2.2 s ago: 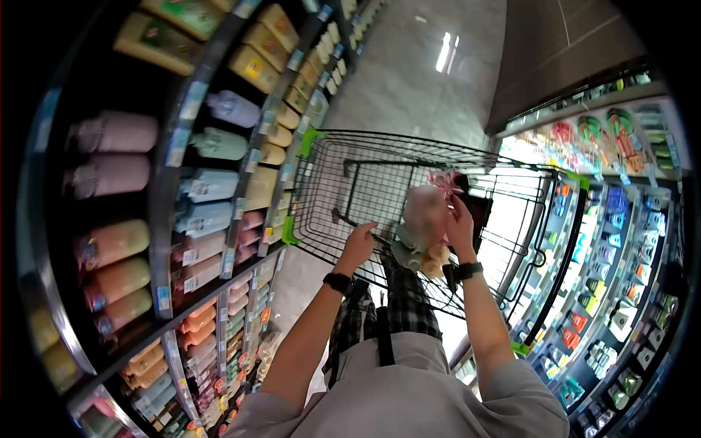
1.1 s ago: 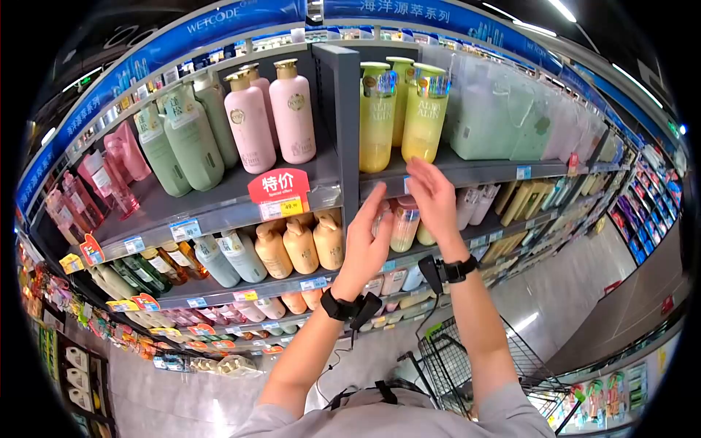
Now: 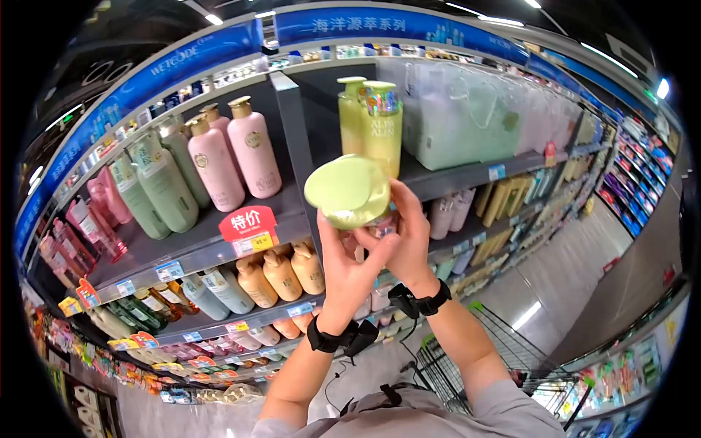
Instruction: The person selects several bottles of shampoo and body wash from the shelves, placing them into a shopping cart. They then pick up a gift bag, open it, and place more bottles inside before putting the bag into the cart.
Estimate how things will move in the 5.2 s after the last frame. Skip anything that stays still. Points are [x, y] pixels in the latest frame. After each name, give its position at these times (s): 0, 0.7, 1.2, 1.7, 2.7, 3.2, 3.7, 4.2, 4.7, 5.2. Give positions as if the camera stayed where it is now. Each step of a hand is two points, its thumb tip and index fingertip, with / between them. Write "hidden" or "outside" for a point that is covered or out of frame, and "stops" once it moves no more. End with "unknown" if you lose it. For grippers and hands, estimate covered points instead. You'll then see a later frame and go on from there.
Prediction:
yellow-green pump bottle: [353, 199] [503, 301] [538, 348] [518, 357] [510, 363] stops
yellow-green pump bottle: [381, 129] [381, 129] [381, 129] [381, 129] [381, 129] [381, 129] [381, 129] [379, 132] [409, 151] [518, 269]
left hand: [391, 235]/[343, 188] [498, 315]/[498, 281] [525, 359]/[538, 336] [512, 364]/[519, 350] [498, 367]/[505, 358] [469, 353]/[472, 340] [417, 237]/[412, 216] [395, 147]/[363, 126] [436, 177]/[397, 143] [508, 290]/[504, 256]
right hand: [356, 225]/[387, 178] [504, 321]/[526, 281] [537, 354]/[549, 338] [516, 360]/[526, 353] [512, 367]/[516, 365] [482, 366]/[492, 359] [440, 240]/[442, 221] [392, 175]/[396, 137] [444, 189]/[443, 156] [512, 284]/[534, 252]

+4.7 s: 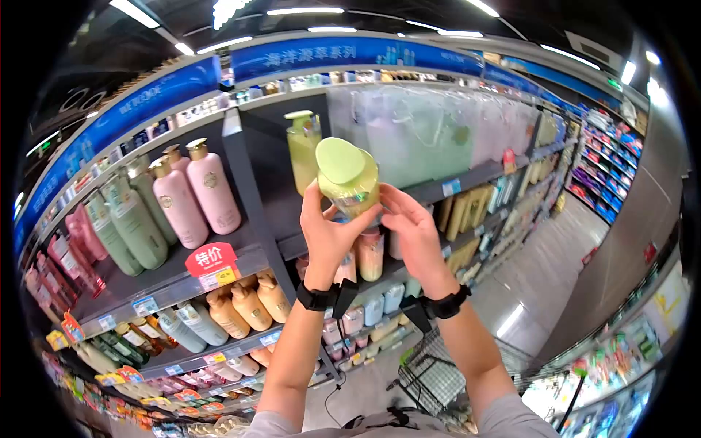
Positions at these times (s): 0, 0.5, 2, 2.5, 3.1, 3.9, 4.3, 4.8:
black wire shopping cart with green corners: [476, 383] [476, 383] [476, 383] [476, 383] [476, 383] [549, 363] [563, 349] [555, 320]
yellow-green pump bottle: [349, 181] [477, 280] [449, 397] [449, 397] [455, 396] stops
left hand: [376, 203]/[337, 174] [470, 301]/[462, 269] [451, 397]/[442, 401] [449, 392]/[439, 396] [425, 406]/[435, 388] [433, 382]/[448, 374] [459, 374]/[469, 364] [472, 358]/[483, 347]
right hand: [384, 214]/[383, 181] [470, 295]/[492, 261] [451, 402]/[458, 395] [459, 400]/[460, 394] [474, 427]/[479, 432] [485, 409]/[488, 418] [501, 401]/[509, 394] [510, 384]/[516, 376]

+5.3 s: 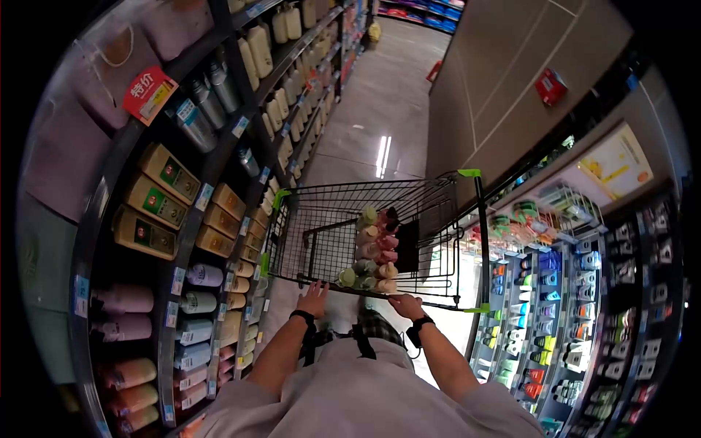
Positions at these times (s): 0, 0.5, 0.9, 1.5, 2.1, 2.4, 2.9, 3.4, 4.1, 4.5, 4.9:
black wire shopping cart with green corners: [375, 241] [378, 217] [363, 216] [379, 223] stops
frosted gift bag of bottles with rope handles: hidden hidden hidden hidden hidden hidden hidden hidden hidden [74, 389] [147, 309]
left hand: [322, 306]/[326, 280] [322, 292]/[316, 284] [256, 305]/[244, 294] unknown
right hand: [388, 297]/[389, 295] [389, 280]/[394, 276] [316, 295]/[317, 283] [60, 314]/[54, 301] unknown

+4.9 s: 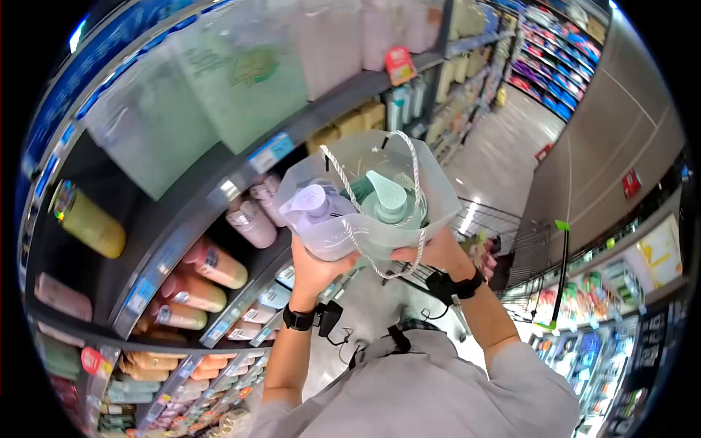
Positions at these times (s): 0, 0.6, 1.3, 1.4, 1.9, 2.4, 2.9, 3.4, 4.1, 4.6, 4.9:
frosted gift bag of bottles with rope handles: [367, 199] [487, 216] [478, 206] [477, 204] [475, 189] [467, 205] [459, 214] [459, 236] [464, 241] stops
left hand: [355, 255]/[340, 222] [469, 242]/[463, 219] [473, 216]/[465, 185] [471, 214]/[464, 183] [464, 207]/[459, 177] [454, 216]/[448, 188] [460, 225]/[447, 204] [458, 257]/[447, 242] [448, 257]/[455, 256] [449, 260]/[452, 262] [448, 267]/[450, 267]
right hand: [391, 256]/[399, 192] [540, 221]/[540, 182] [527, 207]/[519, 174] [526, 205]/[517, 174] [497, 157]/[505, 160] [489, 162]/[501, 169] [478, 196]/[480, 195] [470, 221]/[467, 220] [476, 236]/[475, 238] [479, 240]/[474, 239] [472, 249]/[470, 247]

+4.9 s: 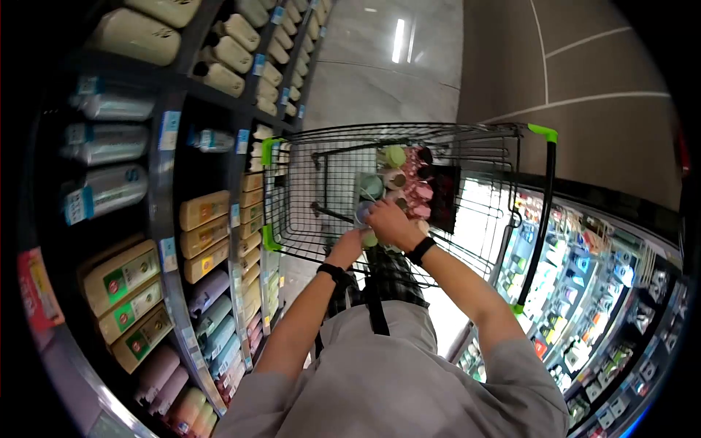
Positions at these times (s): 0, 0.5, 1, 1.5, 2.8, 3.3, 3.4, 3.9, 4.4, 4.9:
frosted gift bag of bottles with green 40 logo: hidden hidden hidden hidden hidden hidden outside hidden outside [209, 424]
left hand: [357, 239]/[361, 232] [331, 270]/[331, 255] [256, 340]/[248, 325] outside unknown
right hand: [376, 223]/[373, 220] [377, 238]/[367, 225] [256, 320]/[244, 308] unknown

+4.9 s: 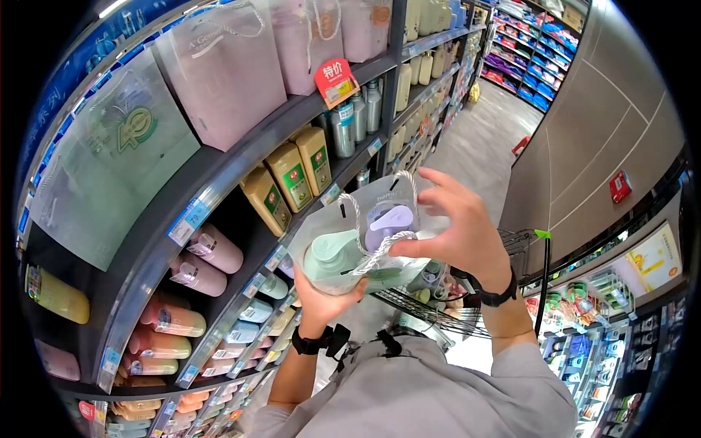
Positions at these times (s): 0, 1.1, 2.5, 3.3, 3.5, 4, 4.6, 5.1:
frosted gift bag of bottles with green 40 logo: [356, 239] [336, 242] [392, 257] [462, 223] [469, 220] [470, 210] [457, 211] [439, 228]
left hand: [366, 278]/[320, 239] [346, 270]/[305, 236] [388, 286]/[356, 217] [465, 206]/[464, 206] [467, 205]/[464, 206] [464, 198]/[462, 190] [456, 205]/[455, 200] [438, 224]/[441, 219]
right hand: [400, 245]/[421, 196] [359, 239]/[354, 216] [405, 206]/[412, 168] [468, 198]/[469, 193] [471, 199]/[467, 190] [477, 191]/[471, 184] [466, 201]/[462, 196] [447, 222]/[447, 220]

